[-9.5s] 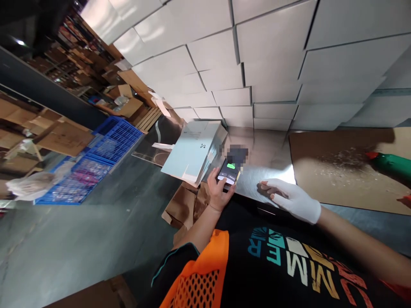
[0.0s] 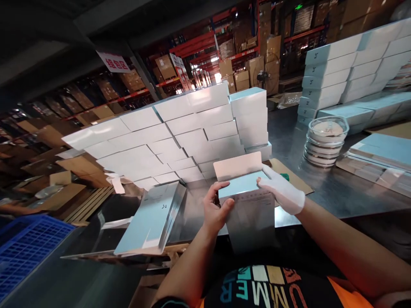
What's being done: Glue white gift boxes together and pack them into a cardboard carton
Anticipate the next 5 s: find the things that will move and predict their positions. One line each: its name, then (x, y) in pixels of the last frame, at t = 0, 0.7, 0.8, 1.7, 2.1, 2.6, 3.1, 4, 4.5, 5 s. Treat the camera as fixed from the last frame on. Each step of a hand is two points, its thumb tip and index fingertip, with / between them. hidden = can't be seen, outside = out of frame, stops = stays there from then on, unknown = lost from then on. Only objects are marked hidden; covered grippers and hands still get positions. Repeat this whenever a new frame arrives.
white and light blue gift box: (247, 210) (245, 209) (247, 209) (211, 182) (237, 184) (249, 200) (240, 201) (234, 199) (248, 197) (243, 204)
green hot glue gun: (284, 177) (284, 177) (284, 177) (284, 177) (284, 177) (284, 177) (284, 177) (268, 192) (257, 202) (281, 188)
round dish in clear plastic packaging: (328, 128) (328, 128) (328, 128) (339, 121) (297, 137) (250, 190) hidden hidden hidden hidden
left hand: (232, 198)/(227, 185) (237, 208)/(236, 198) (235, 211)/(234, 197) (207, 201)/(194, 190) (228, 206)/(213, 190) (250, 224)/(239, 205) (234, 212)/(225, 197) (226, 196)/(221, 190) (244, 203)/(235, 193) (235, 200)/(228, 192)
right hand: (254, 173)/(247, 166) (263, 200)/(253, 195) (260, 202)/(250, 193) (338, 127)/(335, 127) (317, 126)/(323, 136) (273, 193)/(275, 162) (257, 194)/(255, 182) unknown

